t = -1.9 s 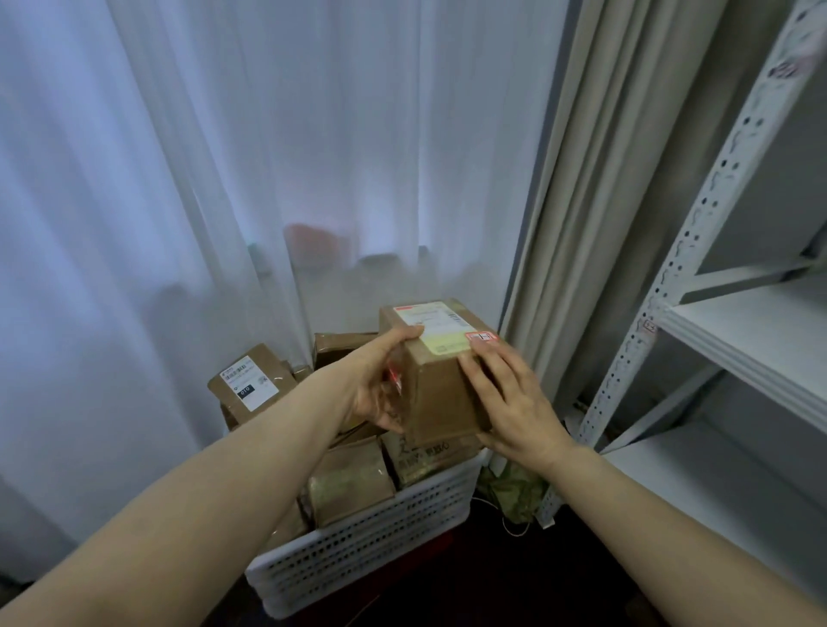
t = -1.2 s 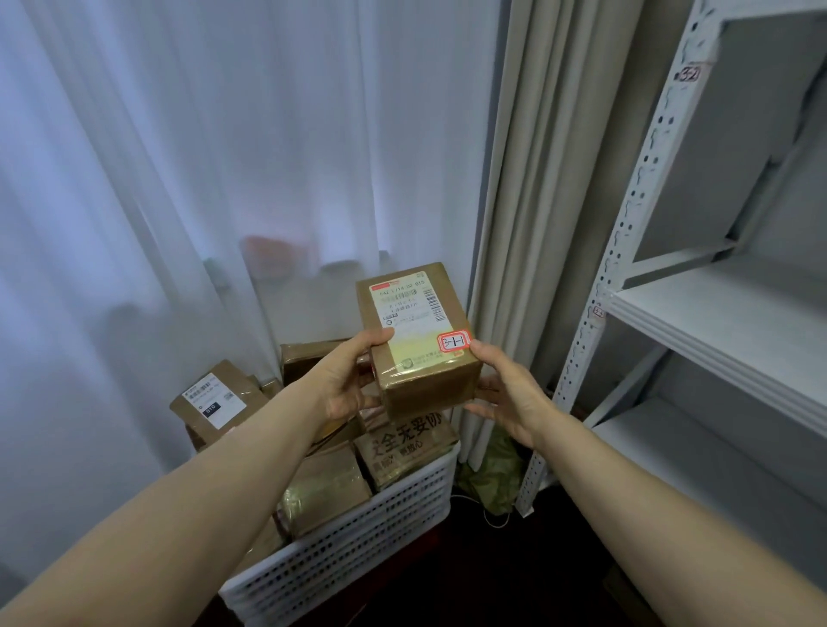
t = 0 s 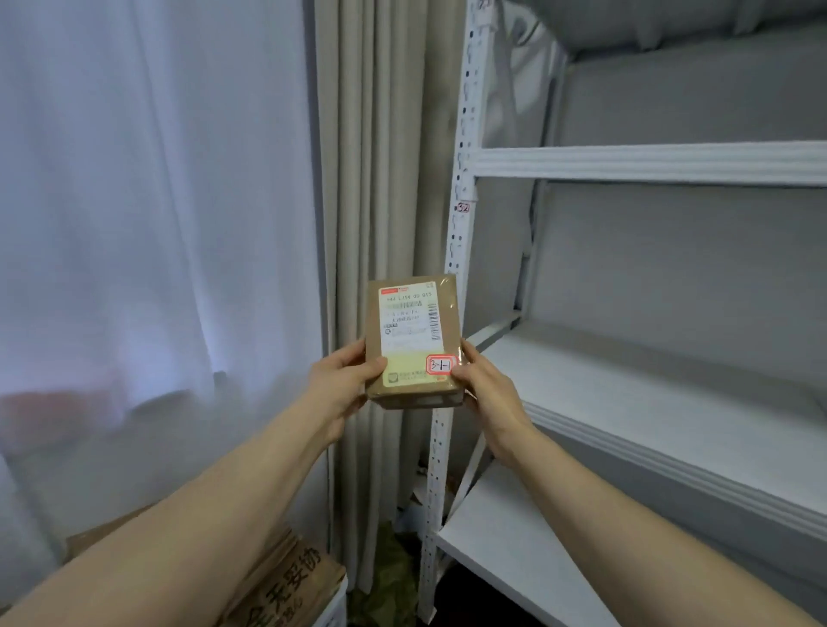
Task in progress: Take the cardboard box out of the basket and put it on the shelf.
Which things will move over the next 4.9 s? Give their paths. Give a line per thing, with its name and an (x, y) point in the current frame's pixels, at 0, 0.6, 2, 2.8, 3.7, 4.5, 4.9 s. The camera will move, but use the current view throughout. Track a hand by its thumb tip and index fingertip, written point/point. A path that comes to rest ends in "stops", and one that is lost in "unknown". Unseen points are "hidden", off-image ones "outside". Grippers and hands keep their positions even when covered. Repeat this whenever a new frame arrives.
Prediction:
small cardboard box with yellow-green label: (413, 340) (529, 96) stops
cardboard box with white label and 3-1-9 sticker: outside outside outside outside outside outside (3, 598)
left hand: (385, 360)/(376, 336) (506, 159)/(495, 120) (512, 139)/(513, 102) (459, 202)/(456, 170) outside outside outside
right hand: (447, 365)/(452, 334) (544, 137)/(580, 88) (532, 130)/(549, 112) (488, 211)/(490, 169) (146, 575)/(149, 546) outside/(52, 614) (78, 581)/(102, 557)

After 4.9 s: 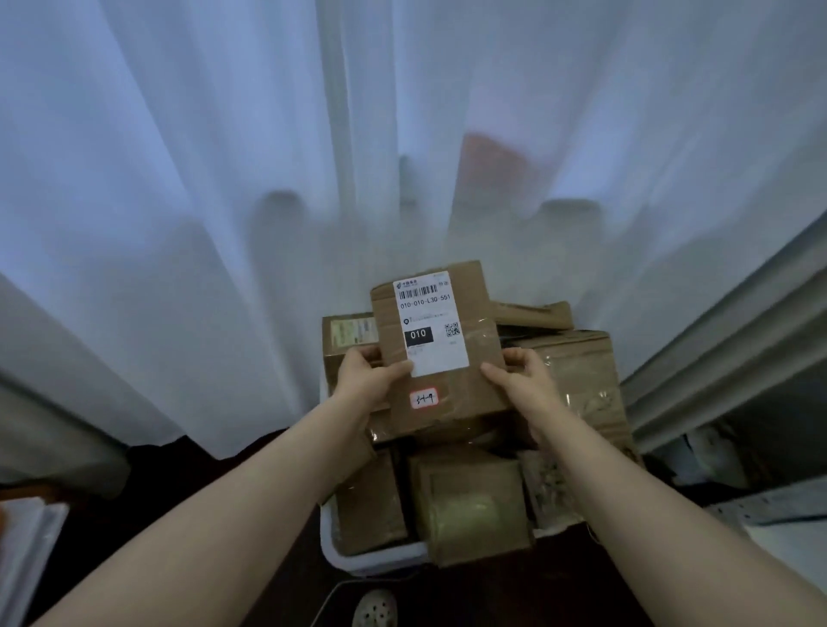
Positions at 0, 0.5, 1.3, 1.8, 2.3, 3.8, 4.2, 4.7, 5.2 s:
cardboard box with white label and 3-1-9 sticker: (438, 346) outside hidden hidden hidden hidden hidden hidden hidden
left hand: (414, 363)/(387, 352) outside/(784, 540) unknown
right hand: (481, 368)/(498, 355) outside unknown

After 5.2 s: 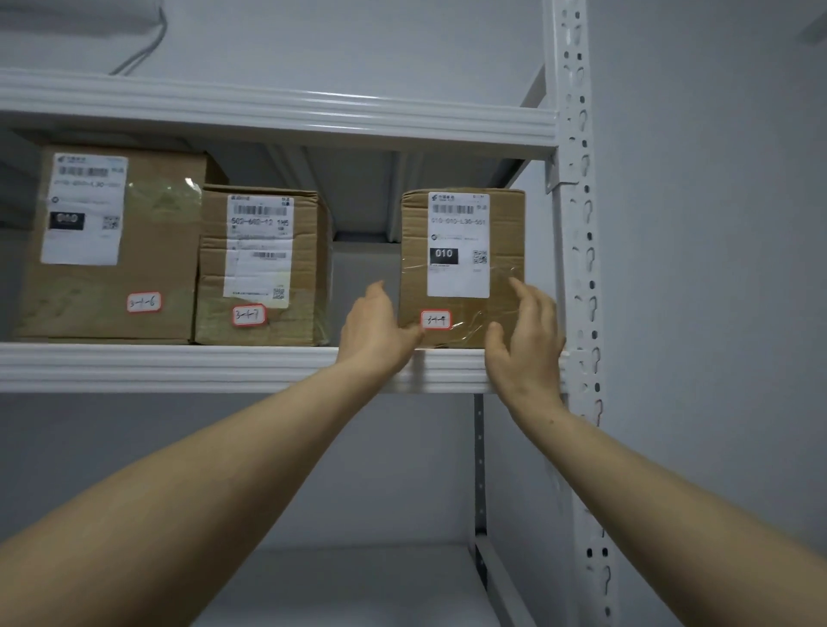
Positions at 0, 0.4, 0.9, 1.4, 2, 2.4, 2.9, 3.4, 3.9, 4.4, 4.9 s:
left hand: (429, 325)/(380, 281) (121, 433)/(132, 361) unknown
right hand: (497, 319)/(513, 278) (184, 443)/(163, 390) unknown

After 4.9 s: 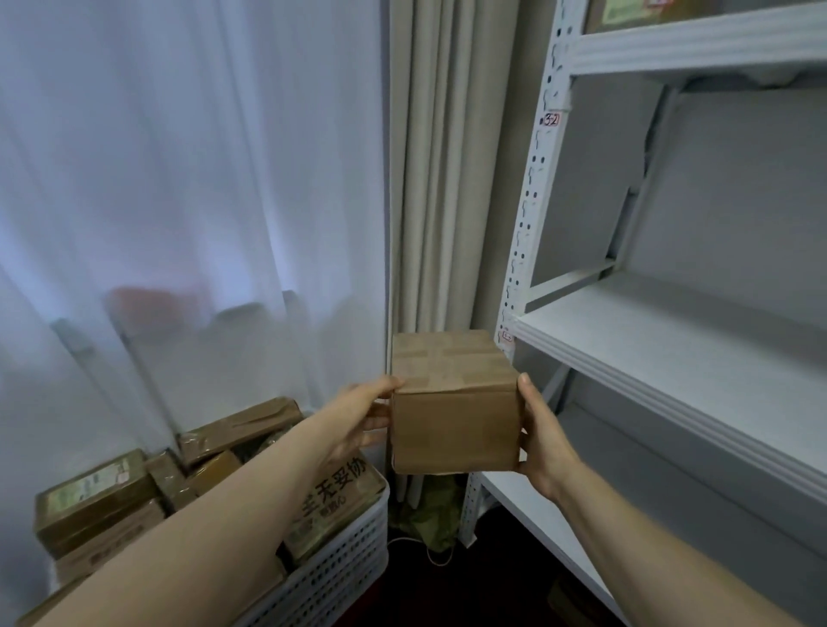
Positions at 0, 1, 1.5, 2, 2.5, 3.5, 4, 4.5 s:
crumpled cardboard box with 3-2-8 sticker: (454, 401) (443, 433) (463, 408) (449, 419) (436, 386) (519, 322) outside hidden
left hand: (405, 385)/(405, 401) (411, 419)/(394, 414) (393, 392)/(401, 377) (393, 403)/(401, 413) (361, 434)/(383, 415) (483, 388)/(496, 353) outside unknown
right hand: (521, 375)/(494, 387) (571, 392)/(502, 421) (517, 461)/(494, 434) (534, 402)/(492, 421) (478, 418)/(485, 398) (558, 355)/(563, 335) outside unknown

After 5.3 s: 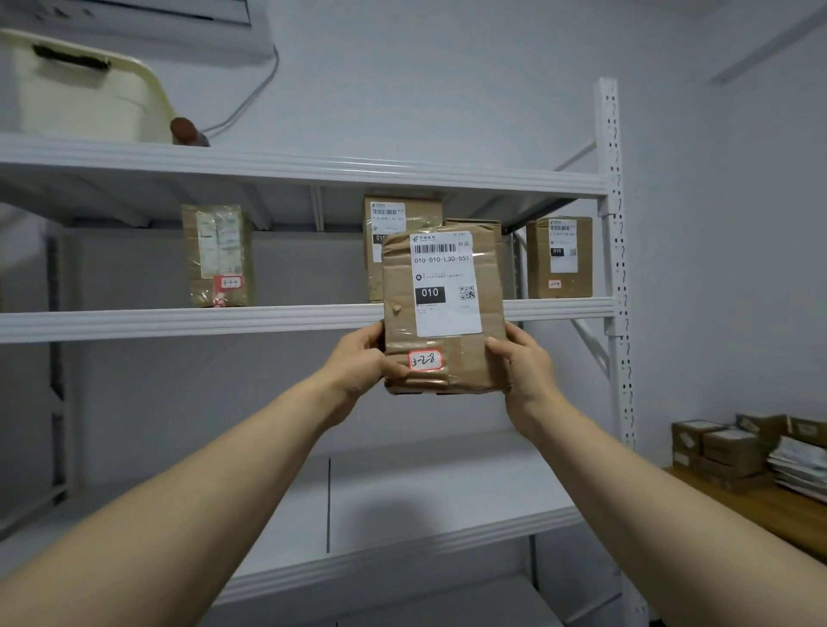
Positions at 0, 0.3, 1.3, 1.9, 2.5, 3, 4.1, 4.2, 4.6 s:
crumpled cardboard box with 3-2-8 sticker: (445, 308) (415, 308) (241, 452) (410, 462) (487, 455) (487, 455) hidden hidden hidden
left hand: (396, 382)/(412, 331) (366, 383)/(385, 332) (213, 511)/(209, 471) (396, 506)/(378, 467) (486, 498)/(463, 476) (485, 507)/(471, 488) outside outside outside
right hand: (486, 344)/(486, 320) (459, 343)/(457, 316) (279, 492)/(272, 460) (435, 505)/(430, 469) (522, 498)/(509, 464) (512, 499)/(514, 475) outside/(313, 616) outside outside

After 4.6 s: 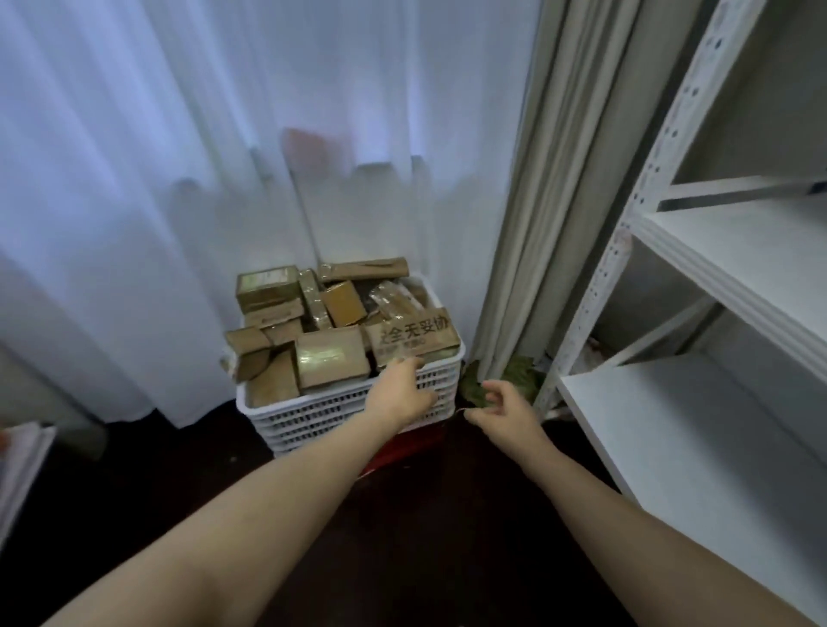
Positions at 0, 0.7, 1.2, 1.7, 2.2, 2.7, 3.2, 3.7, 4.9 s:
flat wide cardboard box: (364, 269) (364, 269) (359, 267) (357, 231) (433, 226) (486, 204) (541, 168) (630, 123) outside
left hand: (436, 390)/(423, 357) (321, 291)/(306, 280) (313, 270)/(306, 260) (306, 247)/(299, 240) (382, 222)/(390, 223) (449, 222)/(454, 224) (461, 166)/(438, 169) (522, 121)/(520, 109) outside
right hand: (462, 407)/(480, 382) (366, 278)/(368, 266) (360, 277)/(357, 256) (361, 228)/(364, 218) (455, 216)/(454, 219) (533, 226)/(536, 234) (550, 219)/(567, 214) (667, 173)/(690, 158) unknown

